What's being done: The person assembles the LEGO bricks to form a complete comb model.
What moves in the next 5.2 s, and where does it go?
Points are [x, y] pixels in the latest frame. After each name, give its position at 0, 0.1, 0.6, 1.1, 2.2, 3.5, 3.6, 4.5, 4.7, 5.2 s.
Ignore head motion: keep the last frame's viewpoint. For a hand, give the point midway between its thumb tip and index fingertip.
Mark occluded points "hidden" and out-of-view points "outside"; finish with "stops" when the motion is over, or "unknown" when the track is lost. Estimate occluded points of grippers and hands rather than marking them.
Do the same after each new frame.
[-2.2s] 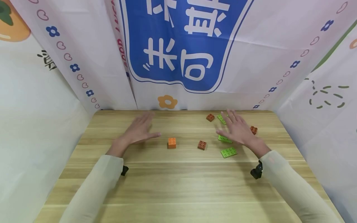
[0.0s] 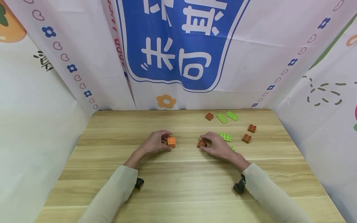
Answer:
brown square brick: [201, 144] [201, 143] [200, 143] [198, 141] [184, 137] [175, 139] stops
right hand: [195, 142] [195, 143] [194, 143] [191, 141] [179, 137] [170, 137] stops

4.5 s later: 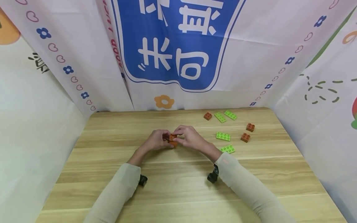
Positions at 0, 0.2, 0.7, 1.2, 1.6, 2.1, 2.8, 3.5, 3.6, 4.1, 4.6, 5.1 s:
right hand: [168, 137] [168, 137] [168, 137] [169, 137] [174, 135] [183, 134] [195, 134] [209, 135] [210, 135] [214, 136] stops

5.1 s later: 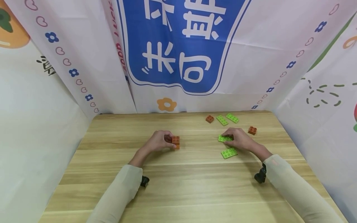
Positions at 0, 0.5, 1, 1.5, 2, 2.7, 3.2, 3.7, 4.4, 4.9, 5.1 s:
lime green rectangular plate: [225, 139] [225, 139] [222, 138] [217, 137] [211, 137] [200, 136] [192, 135] [186, 136] [182, 138] stops
right hand: [218, 139] [218, 139] [215, 138] [210, 138] [203, 138] [193, 137] [185, 137] [179, 137] [174, 139] stops

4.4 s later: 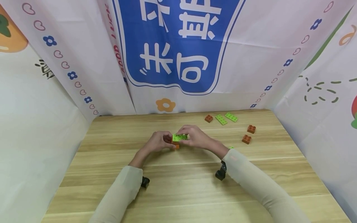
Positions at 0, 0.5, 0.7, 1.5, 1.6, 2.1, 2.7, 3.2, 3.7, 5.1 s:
right hand: [173, 139] [171, 139] [171, 139] [170, 139] [171, 139] [171, 139] [183, 129] [195, 122] [200, 120] [202, 121]

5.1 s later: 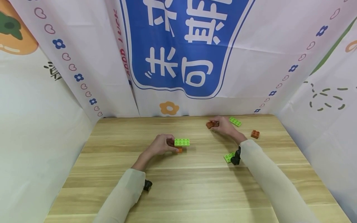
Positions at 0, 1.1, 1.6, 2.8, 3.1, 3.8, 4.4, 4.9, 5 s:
brown square brick: [210, 125] [209, 128] [208, 129] [200, 131] [196, 132] [187, 135] [183, 137] [180, 139] [179, 139]
right hand: [205, 125] [203, 128] [203, 129] [193, 132] [190, 133] [181, 136] [176, 138] [174, 140] [173, 140]

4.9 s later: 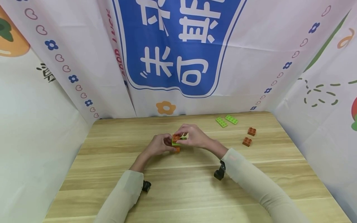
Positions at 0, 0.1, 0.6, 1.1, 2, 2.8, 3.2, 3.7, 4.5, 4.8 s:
right hand: [170, 139] [170, 140] [170, 139] [170, 139] [169, 140] [170, 139] [176, 137] [186, 140] [204, 146] [210, 149]

